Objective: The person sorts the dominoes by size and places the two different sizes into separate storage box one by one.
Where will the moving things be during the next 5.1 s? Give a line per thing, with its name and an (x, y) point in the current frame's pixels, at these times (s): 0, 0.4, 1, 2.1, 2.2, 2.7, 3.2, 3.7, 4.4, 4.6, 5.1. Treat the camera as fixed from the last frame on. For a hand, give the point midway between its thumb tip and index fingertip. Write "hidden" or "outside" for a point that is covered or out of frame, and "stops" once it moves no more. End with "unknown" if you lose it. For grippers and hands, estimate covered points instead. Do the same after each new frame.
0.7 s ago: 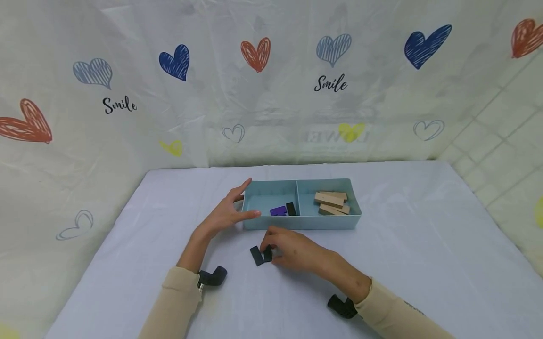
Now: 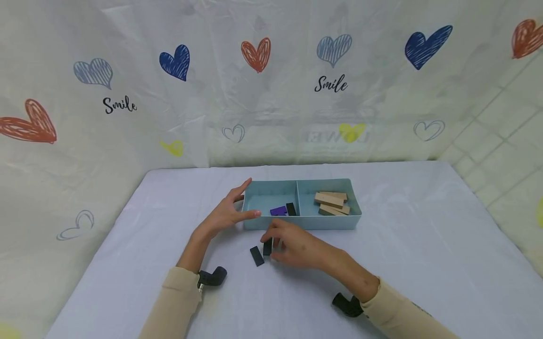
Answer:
small black domino: (267, 247) (266, 243) (267, 231) (277, 201) (278, 200) (280, 192) (276, 198) stops
right hand: (273, 252) (271, 248) (271, 236) (282, 205) (283, 203) (286, 196) (290, 195) (286, 205) (280, 222) (277, 227) (273, 237)

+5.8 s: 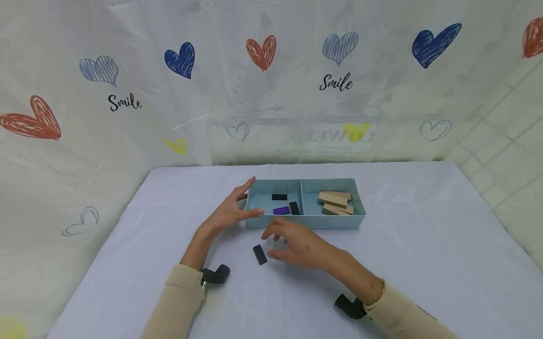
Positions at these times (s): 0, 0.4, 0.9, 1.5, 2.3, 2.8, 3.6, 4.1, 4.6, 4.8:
small black domino: (260, 254) (260, 254) (260, 254) (261, 257) (261, 247) (263, 238) (275, 214) (279, 204) (279, 190) (278, 188)
right hand: (271, 248) (270, 255) (267, 258) (269, 263) (267, 252) (268, 242) (281, 218) (286, 206) (286, 198) (286, 195)

